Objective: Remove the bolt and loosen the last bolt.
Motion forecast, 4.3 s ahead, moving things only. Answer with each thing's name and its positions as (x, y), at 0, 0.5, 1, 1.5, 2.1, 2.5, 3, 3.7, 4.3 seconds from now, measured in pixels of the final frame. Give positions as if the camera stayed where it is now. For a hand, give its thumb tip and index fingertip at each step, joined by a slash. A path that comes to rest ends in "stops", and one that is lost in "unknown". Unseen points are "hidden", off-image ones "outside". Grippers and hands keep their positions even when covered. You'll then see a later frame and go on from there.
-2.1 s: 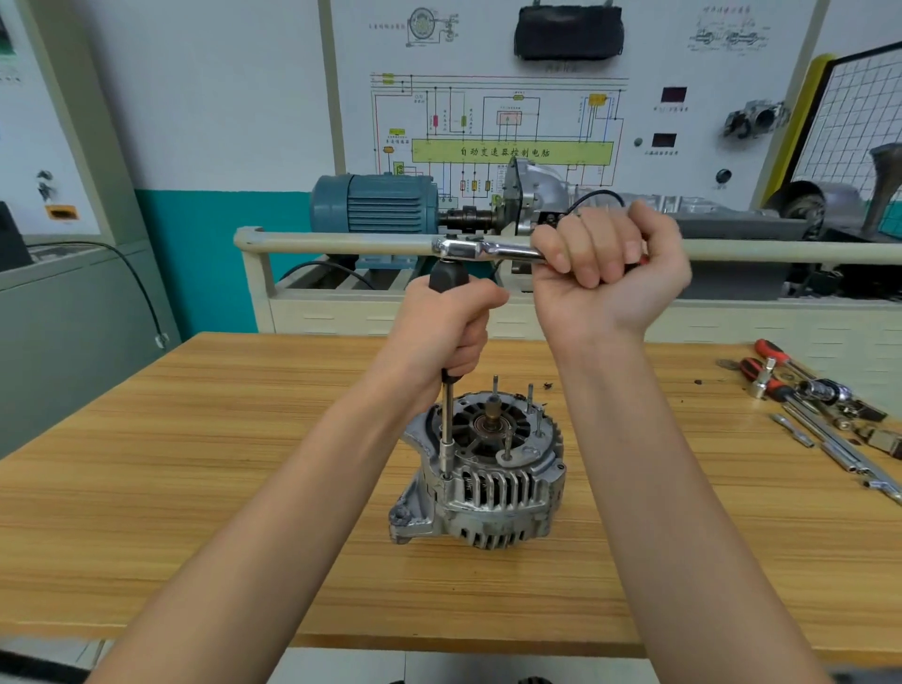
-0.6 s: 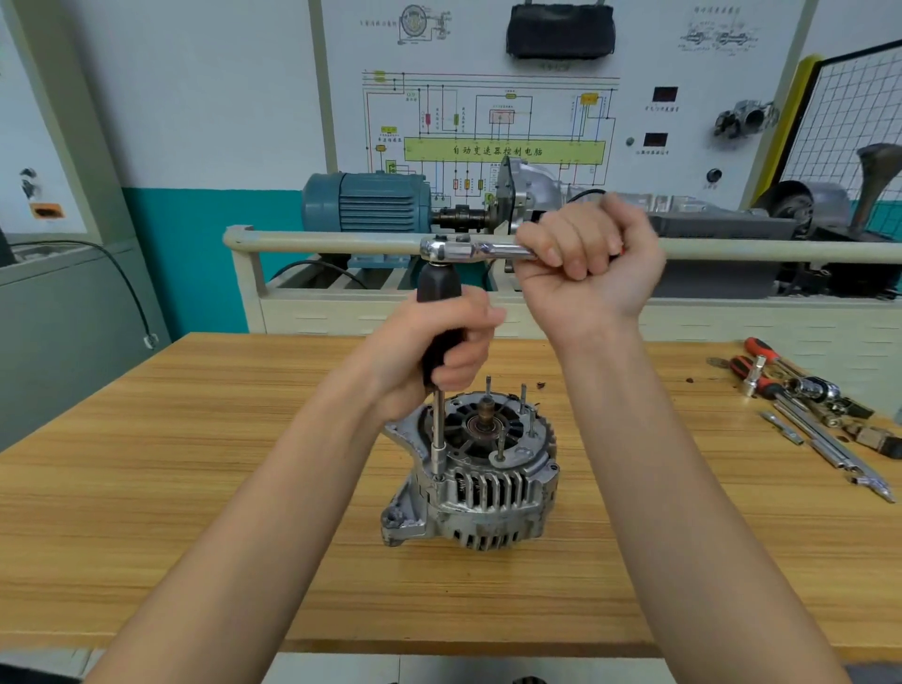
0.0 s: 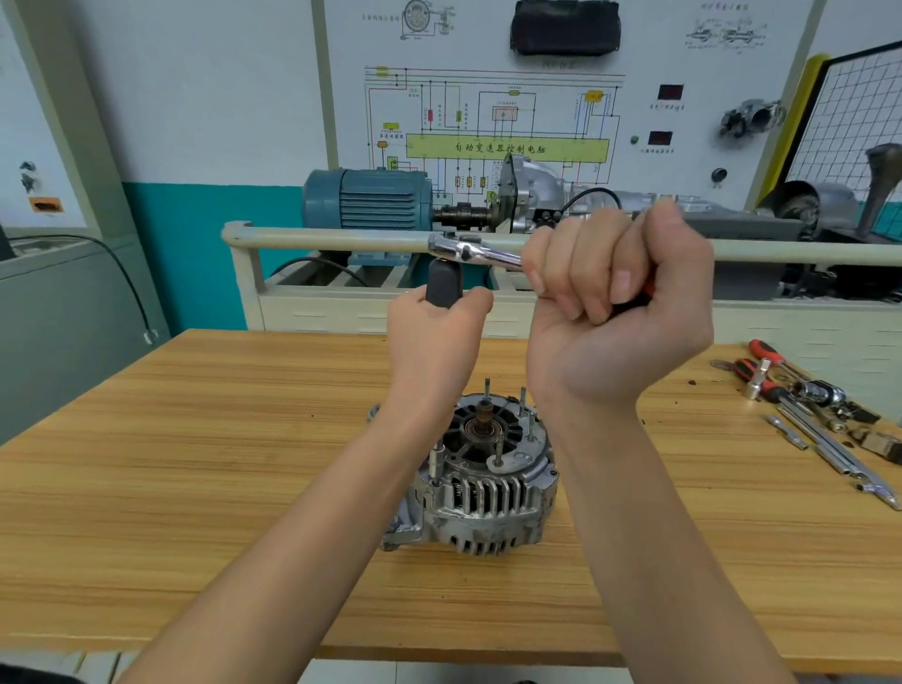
ratchet socket wrench with red handle and black-grip extension: (444, 281) (441, 278) (432, 284) (423, 276) (444, 282) (425, 278) (441, 280) (438, 281) (445, 278)
left hand: (482, 307)/(453, 319) (504, 315)/(440, 344) (497, 324)/(457, 343) (479, 301)/(433, 323) (510, 324)/(449, 347) (471, 303)/(440, 330) (505, 319)/(442, 348) (506, 332)/(453, 343) (485, 305)/(452, 320)
right hand: (625, 208)/(615, 300) (607, 202)/(628, 255) (618, 192)/(632, 276) (595, 186)/(610, 263) (598, 206)/(619, 261) (584, 191)/(581, 285) (595, 202)/(616, 257) (608, 196)/(632, 254) (607, 206)/(608, 291)

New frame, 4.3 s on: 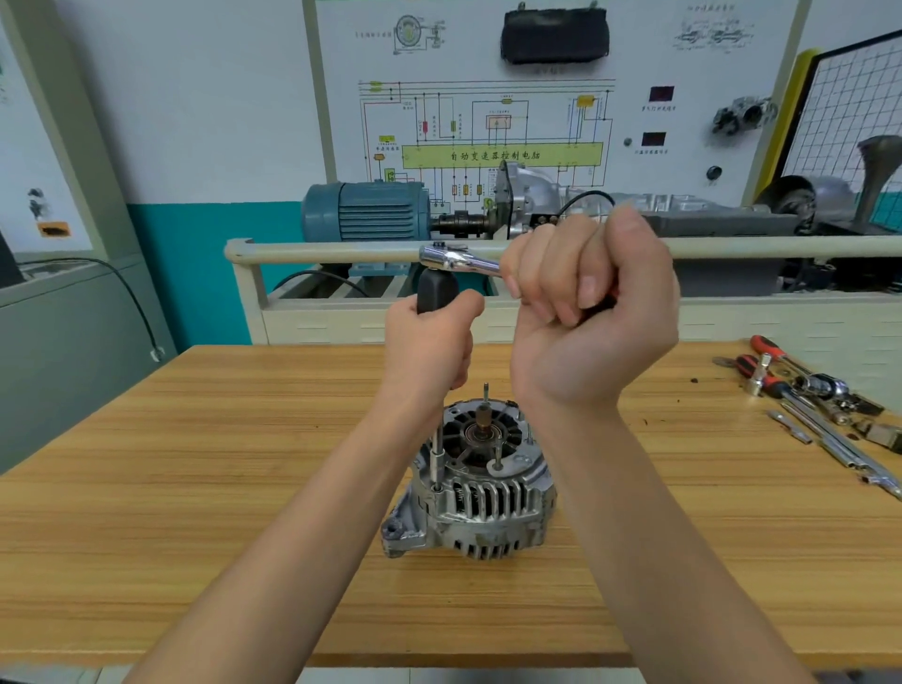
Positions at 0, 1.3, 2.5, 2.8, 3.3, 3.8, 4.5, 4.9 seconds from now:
left hand: (479, 312)/(446, 328) (486, 319)/(428, 347) (474, 314)/(442, 331) (494, 327)/(445, 344) (474, 317)/(444, 336) (524, 344)/(463, 359) (490, 321)/(443, 337) (476, 317)/(435, 335)
right hand: (585, 215)/(588, 296) (579, 206)/(601, 256) (576, 207)/(578, 285) (596, 199)/(617, 264) (583, 201)/(590, 288) (587, 209)/(611, 263) (587, 197)/(609, 258) (587, 203)/(603, 277)

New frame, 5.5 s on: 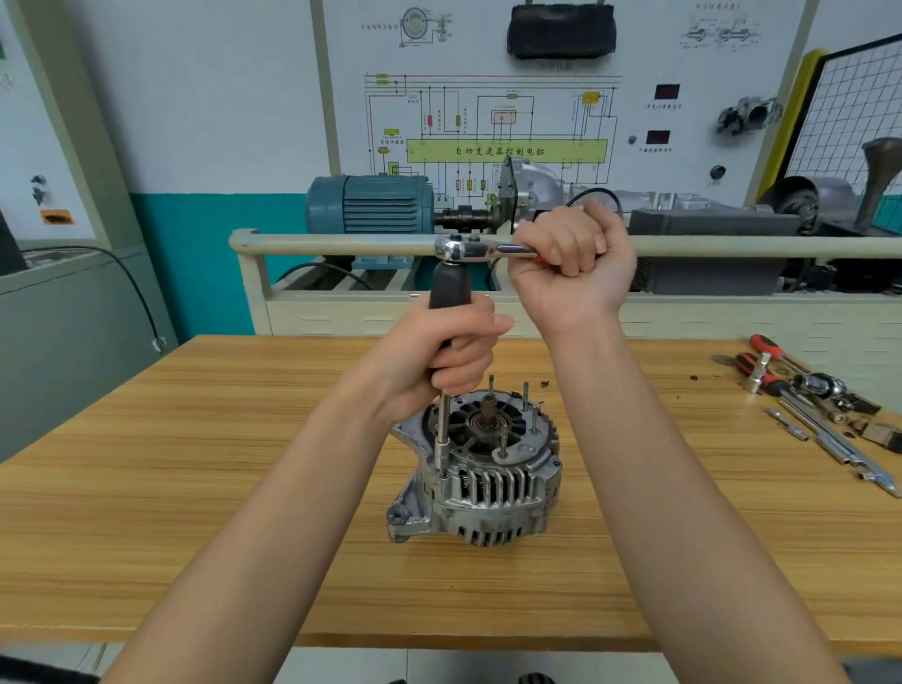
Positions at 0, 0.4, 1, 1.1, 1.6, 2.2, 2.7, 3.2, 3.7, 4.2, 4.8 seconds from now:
ratchet socket wrench with red handle and black-grip extension: (451, 282) (437, 279) (435, 277) (432, 277) (437, 280) (434, 279) (430, 278) (427, 279) (431, 275) (450, 280) (432, 279)
left hand: (513, 327)/(452, 345) (473, 303)/(445, 315) (492, 310)/(439, 336) (479, 308)/(442, 324) (508, 328)/(448, 349) (481, 313)/(448, 327) (483, 313)/(439, 335) (491, 325)/(445, 339) (476, 305)/(443, 320) (514, 328)/(451, 344) (485, 315)/(450, 331)
right hand: (583, 204)/(604, 256) (587, 199)/(587, 284) (601, 194)/(616, 255) (591, 184)/(606, 261) (598, 188)/(623, 247) (580, 190)/(586, 273) (596, 189)/(612, 252) (592, 184)/(610, 253) (585, 187)/(587, 268) (589, 206)/(612, 257) (597, 182)/(616, 257)

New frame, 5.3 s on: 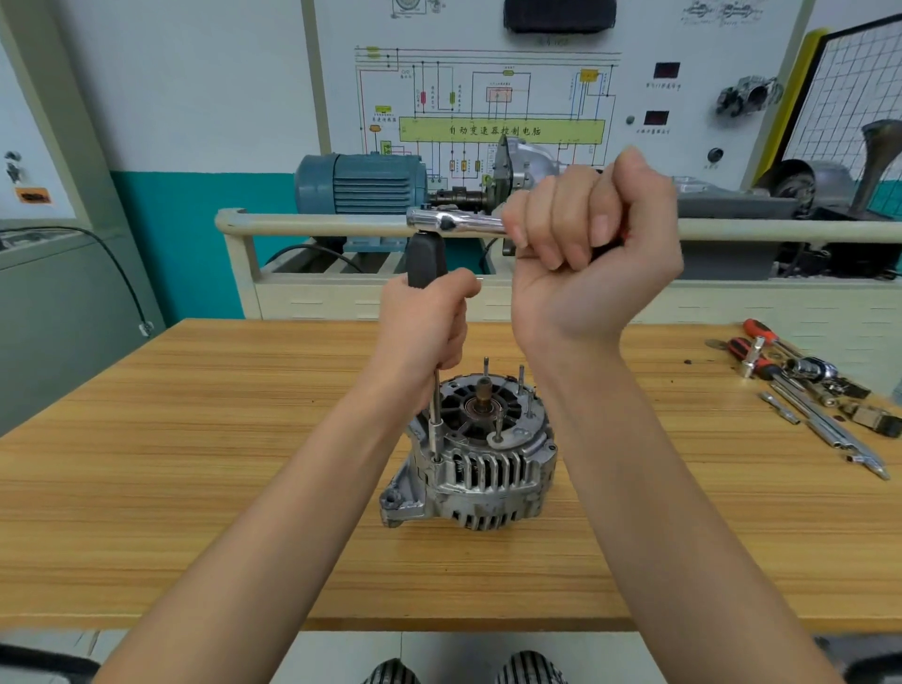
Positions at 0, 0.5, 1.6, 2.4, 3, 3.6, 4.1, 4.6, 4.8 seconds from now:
ratchet socket wrench with red handle and black-grip extension: (426, 255) (429, 260) (430, 255) (437, 253) (426, 257) (415, 254) (414, 250) (406, 255) (429, 259)
left hand: (474, 291)/(439, 305) (502, 306)/(447, 330) (484, 296)/(442, 320) (494, 276)/(447, 306) (501, 299)/(443, 314) (469, 281)/(430, 289) (473, 278)/(426, 297) (484, 295)/(426, 310) (502, 303)/(436, 321)
right hand: (590, 154)/(598, 243) (591, 169)/(613, 226) (607, 168)/(623, 233) (611, 173)/(627, 232) (597, 158)/(617, 226) (554, 151)/(571, 228) (579, 152)/(600, 232) (575, 158)/(600, 223) (587, 176)/(608, 231)

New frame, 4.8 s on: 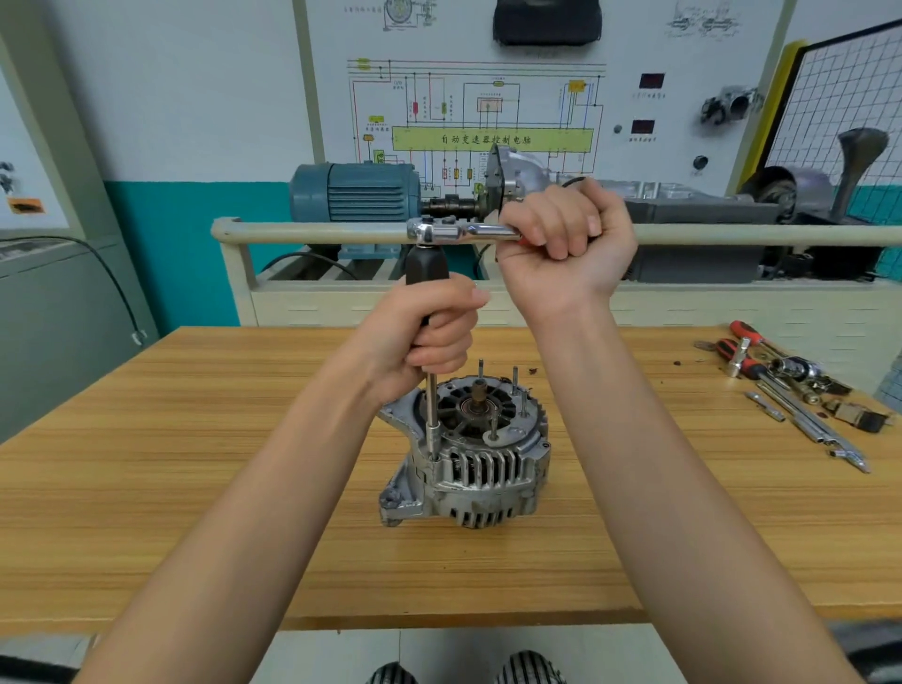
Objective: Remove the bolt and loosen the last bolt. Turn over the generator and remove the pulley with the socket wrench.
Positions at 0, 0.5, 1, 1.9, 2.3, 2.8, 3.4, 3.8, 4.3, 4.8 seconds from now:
ratchet socket wrench with red handle and black-grip extension: (426, 265) (400, 260) (269, 266) (336, 353) (430, 286) (578, 310) (614, 386) (588, 405) (586, 412) (612, 421)
long steel bolt: hidden hidden hidden hidden (590, 355) (602, 447) (597, 446) stops
left hand: (495, 306)/(433, 323) (445, 283)/(413, 291) (337, 268)/(303, 287) (389, 377)/(372, 374) (457, 307)/(450, 314) (590, 335)/(588, 336) (629, 394)/(627, 402) (588, 438)/(582, 425) (583, 435)/(571, 411) (466, 364)/(485, 336)
right hand: (573, 185)/(593, 237) (516, 162)/(531, 217) (407, 398)/(412, 393) (449, 381)/(446, 368) (589, 365)/(601, 352) (608, 449)/(611, 439) (646, 405)/(645, 388) (630, 419)/(628, 405) (638, 433)/(627, 409) (506, 366)/(500, 355)

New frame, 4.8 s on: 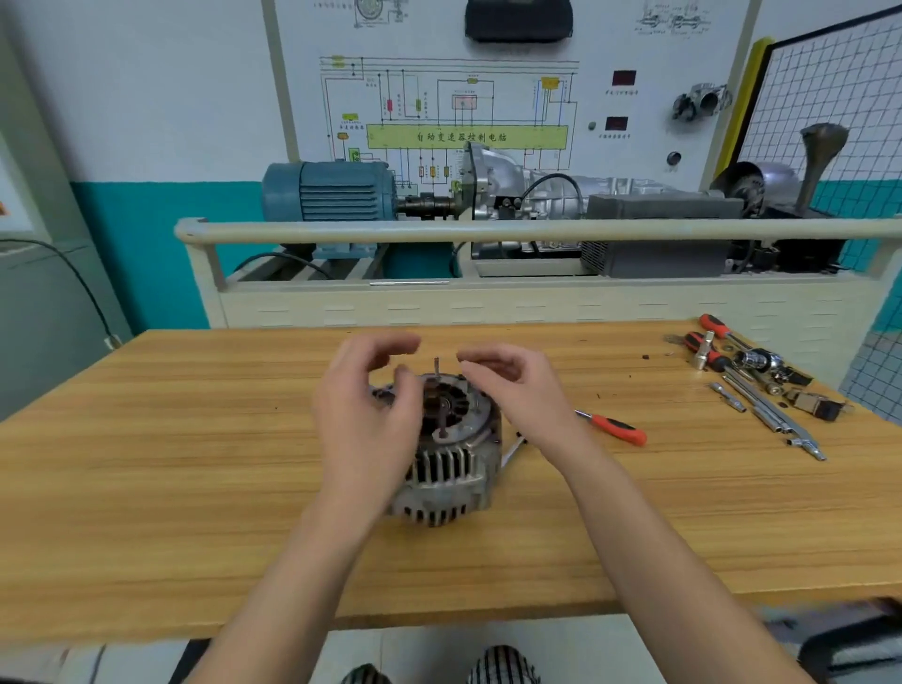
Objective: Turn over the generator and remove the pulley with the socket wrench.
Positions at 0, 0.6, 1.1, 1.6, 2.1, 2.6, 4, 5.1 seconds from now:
silver generator (alternator): (440, 448) (421, 448) (427, 457) (435, 448) (437, 447) (425, 451) (417, 449) (416, 449)
left hand: (408, 363)/(425, 334) (366, 390)/(359, 384) (310, 393)/(364, 403) (363, 460)/(377, 447) (363, 465)/(378, 440) (312, 403)/(358, 406) (370, 366)/(376, 376) (390, 406)/(373, 378)
right hand: (457, 364)/(451, 353) (414, 485)/(439, 342) (305, 388)/(324, 345) (354, 419)/(342, 411) (344, 414)/(323, 410) (473, 312)/(452, 296) (449, 480)/(469, 394) (418, 509)/(465, 387)

